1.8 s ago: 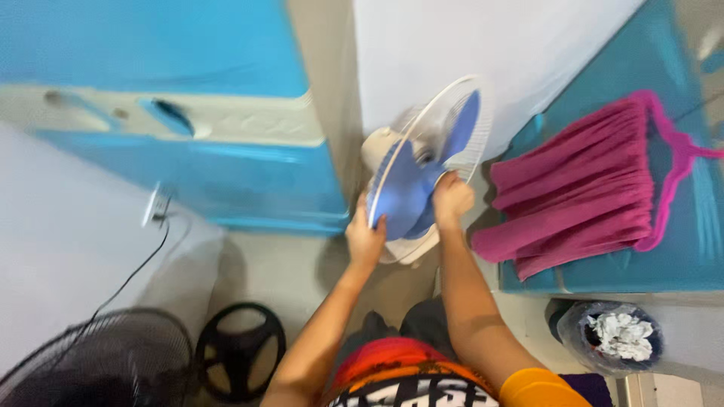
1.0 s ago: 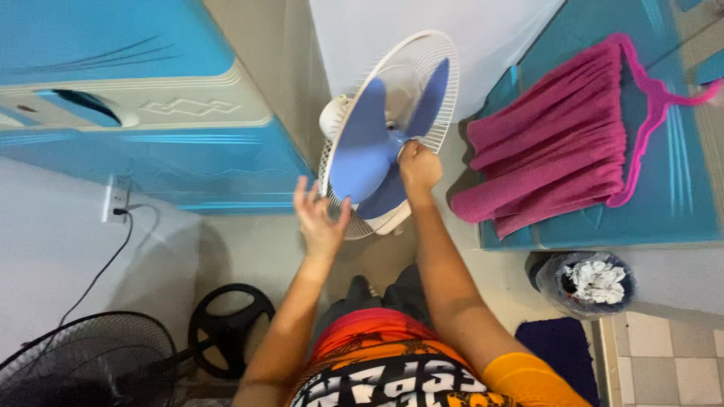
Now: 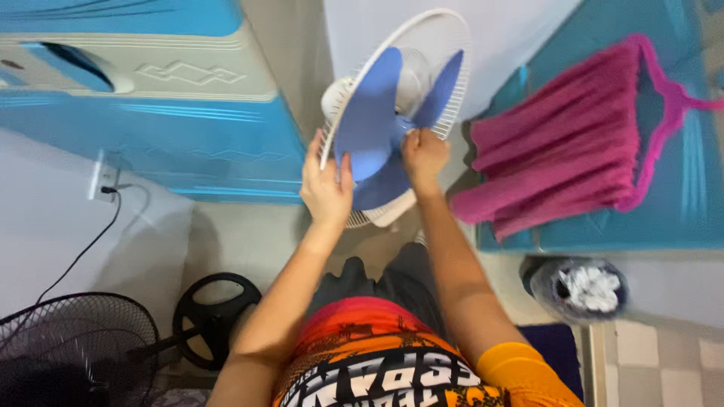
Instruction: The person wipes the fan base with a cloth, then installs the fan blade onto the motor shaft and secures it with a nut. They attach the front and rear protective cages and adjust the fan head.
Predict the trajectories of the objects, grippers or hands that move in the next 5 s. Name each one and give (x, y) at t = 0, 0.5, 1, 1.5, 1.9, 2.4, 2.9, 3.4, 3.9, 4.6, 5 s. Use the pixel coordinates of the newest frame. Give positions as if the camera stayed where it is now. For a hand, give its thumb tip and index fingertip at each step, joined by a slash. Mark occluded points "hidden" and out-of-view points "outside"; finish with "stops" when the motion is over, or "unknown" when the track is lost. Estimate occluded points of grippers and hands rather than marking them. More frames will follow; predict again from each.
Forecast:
white desk fan with rear cage: (390, 119) (384, 108) (385, 115) (379, 117) (365, 105) (373, 111) (380, 115) (381, 112) (390, 112) (377, 115) (384, 115)
blue fan blade: (398, 131) (388, 122) (389, 126) (386, 127) (376, 102) (381, 111) (392, 117) (394, 115) (402, 121) (389, 119) (396, 122)
white blade nut: (411, 136) (402, 126) (401, 132) (397, 133) (391, 109) (399, 121) (408, 128) (408, 126) (415, 129) (402, 126) (409, 128)
left hand: (346, 155)/(337, 163) (342, 152)/(333, 164) (342, 152)/(332, 159) (338, 159)/(325, 157) (330, 146)/(319, 151) (339, 146)/(330, 155) (360, 156)/(349, 161) stops
right hand: (414, 128)/(417, 138) (416, 113)/(414, 131) (411, 124)/(411, 134) (409, 122)/(406, 140) (395, 110)/(398, 114) (419, 109)/(397, 127) (417, 122)/(415, 135) (418, 109)/(416, 134) (424, 123)/(421, 130) (416, 109)/(413, 135) (419, 121)/(418, 131)

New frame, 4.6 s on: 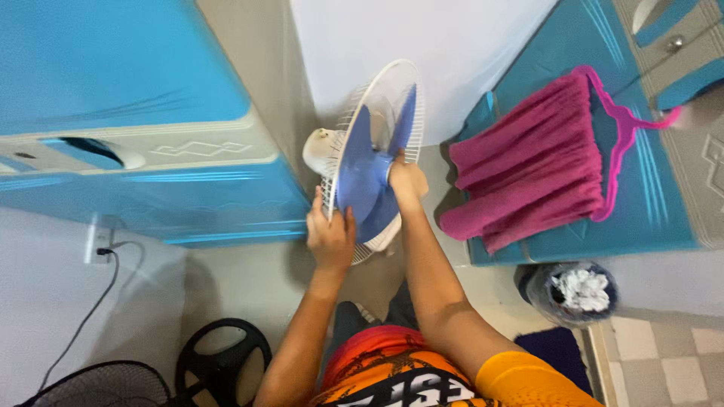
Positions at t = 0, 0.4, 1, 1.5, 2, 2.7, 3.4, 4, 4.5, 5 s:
white desk fan with rear cage: (368, 158) (375, 158) (378, 155) (382, 153) (389, 145) (371, 135) (371, 135) (368, 136) (388, 139) (388, 124)
blue fan blade: (380, 168) (387, 171) (387, 172) (391, 169) (400, 157) (385, 146) (376, 145) (377, 150) (392, 157) (388, 146)
white blade nut: (393, 172) (399, 174) (399, 174) (402, 173) (394, 157) (394, 157) (394, 157) (394, 157) (391, 175) (380, 164)
left hand: (350, 208)/(340, 210) (353, 211)/(342, 213) (346, 210)/(334, 216) (349, 211)/(334, 217) (355, 202)/(338, 193) (418, 229)/(415, 218) (320, 222)/(288, 229) (288, 223)/(293, 203) (303, 207)/(306, 194) (289, 148)/(285, 137)
right hand: (404, 152)/(403, 174) (408, 162)/(407, 170) (410, 160)/(407, 176) (408, 162)/(411, 171) (420, 139)/(405, 118) (417, 158)/(397, 153) (413, 129)/(393, 105) (449, 104)/(461, 76) (478, 95)/(474, 94) (490, 114)/(484, 116)

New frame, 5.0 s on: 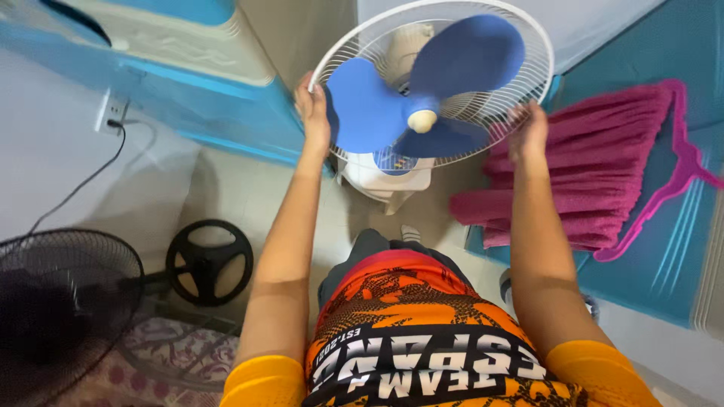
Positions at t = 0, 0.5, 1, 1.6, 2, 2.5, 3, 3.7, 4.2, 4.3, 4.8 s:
white desk fan with rear cage: (421, 90) (398, 89) (382, 100) (367, 99) (371, 102) (381, 108) (394, 106) (396, 141) (382, 141) (379, 133) (379, 113)
blue fan blade: (420, 111) (395, 110) (380, 118) (364, 122) (366, 124) (377, 130) (390, 127) (390, 158) (385, 157) (382, 152) (335, 134)
white blade nut: (422, 121) (397, 123) (382, 137) (345, 145) (341, 143) (356, 142) hidden hidden hidden hidden hidden
left hand: (317, 87)/(313, 74) (330, 51)/(327, 5) (307, 51)/(328, 31) (300, 97)/(315, 66) (308, 95)/(317, 78) (326, 106)/(334, 95) (312, 73)/(329, 78) (361, 114)/(366, 104) (363, 119)/(357, 126) (362, 113)/(356, 122) (293, 93)/(314, 108)
right hand: (530, 104)/(523, 105) (493, 111)/(514, 87) (463, 36)/(455, 33) (457, 78)/(442, 70) (459, 80)/(444, 76) (467, 91)/(456, 77) (451, 70)/(448, 53) (433, 114)/(427, 111) (404, 134)/(399, 144) (405, 121)/(400, 131) (349, 157)/(338, 104)

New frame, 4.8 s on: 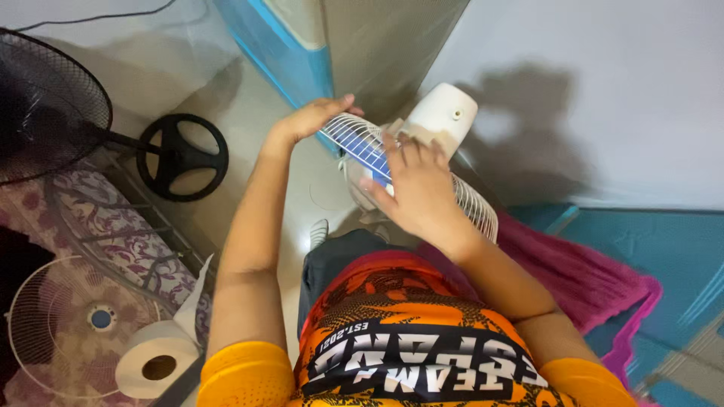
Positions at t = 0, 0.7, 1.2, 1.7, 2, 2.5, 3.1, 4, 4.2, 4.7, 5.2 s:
white desk fan with rear cage: (413, 158) (394, 218) (421, 227) (416, 220) (438, 200) (462, 211) (504, 221) (485, 280) (492, 301) (486, 346) (486, 346)
blue fan blade: (368, 156) (419, 240) (433, 256) (419, 245) (444, 228) (463, 240) (485, 245) (470, 283) (473, 301) (489, 343) (489, 343)
white power cord: hidden hidden hidden (372, 155) (385, 144) (398, 152) (385, 172) (383, 228) (365, 232) (363, 214) (395, 190)
left hand: (352, 97)/(360, 118) (363, 234)/(374, 207) (387, 182)/(401, 180) (380, 171)/(391, 165) (380, 171)/(390, 165) (387, 166)/(392, 160) (379, 150)/(377, 146) (367, 227)/(371, 225) (353, 230)/(351, 228) (377, 200)/(367, 195) (427, 199)/(428, 195)
right hand: (370, 186)/(388, 137) (455, 252)/(445, 233) (448, 269)/(445, 258) (473, 248)/(468, 234) (505, 220)/(504, 209) (532, 227)/(543, 220) (517, 252)/(521, 247) (480, 280)/(483, 264) (488, 308)/(484, 281) (526, 272)/(520, 248) (464, 230)/(459, 210)

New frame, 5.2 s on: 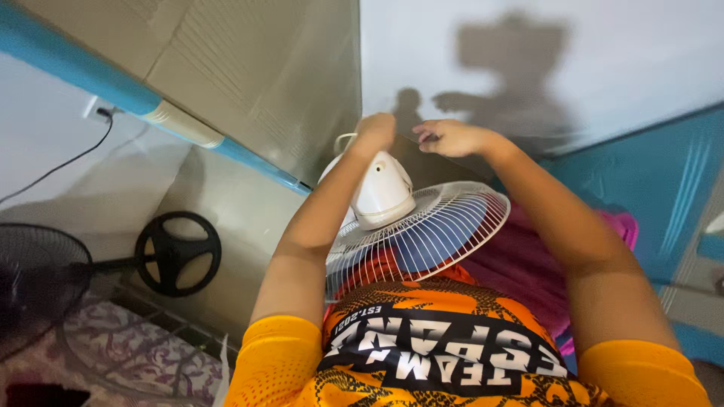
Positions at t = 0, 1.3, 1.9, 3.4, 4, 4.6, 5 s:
white desk fan with rear cage: (390, 220) (362, 159) (360, 139) (370, 100) stops
blue fan blade: (436, 235) (367, 178) (357, 159) (360, 123) stops
white blade nut: hidden (376, 195) (363, 174) (355, 141) stops
white power cord: (345, 138) (296, 94) (296, 94) hidden hidden hidden hidden
left hand: (384, 138)/(385, 135) (279, 202)/(309, 207) (265, 168)/(297, 173) (261, 271)/(266, 261) (166, 399)/(167, 395) (175, 391)/(171, 391) (156, 402)/(147, 400)
right hand: (421, 149)/(412, 132) (468, 139)/(438, 151) (458, 128)/(429, 135) (298, 237)/(297, 240) (201, 348)/(202, 349) (121, 390)/(132, 379) (107, 393)/(121, 386)

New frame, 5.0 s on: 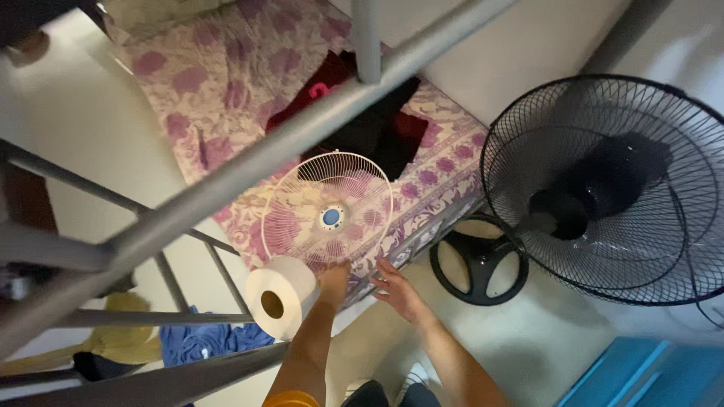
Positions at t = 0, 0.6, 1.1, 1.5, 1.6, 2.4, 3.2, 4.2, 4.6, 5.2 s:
white front fan cage with blue badge: (331, 217) (384, 243) (414, 259) (448, 356) (441, 396) outside outside outside outside outside
left hand: (345, 273)/(349, 260) (323, 315)/(335, 303) (288, 311)/(299, 309) (322, 282)/(327, 300) (342, 294)/(338, 309) outside outside outside outside outside
right hand: (386, 273)/(380, 259) (412, 283)/(396, 272) (443, 284)/(427, 280) outside/(538, 394) outside outside outside outside outside outside

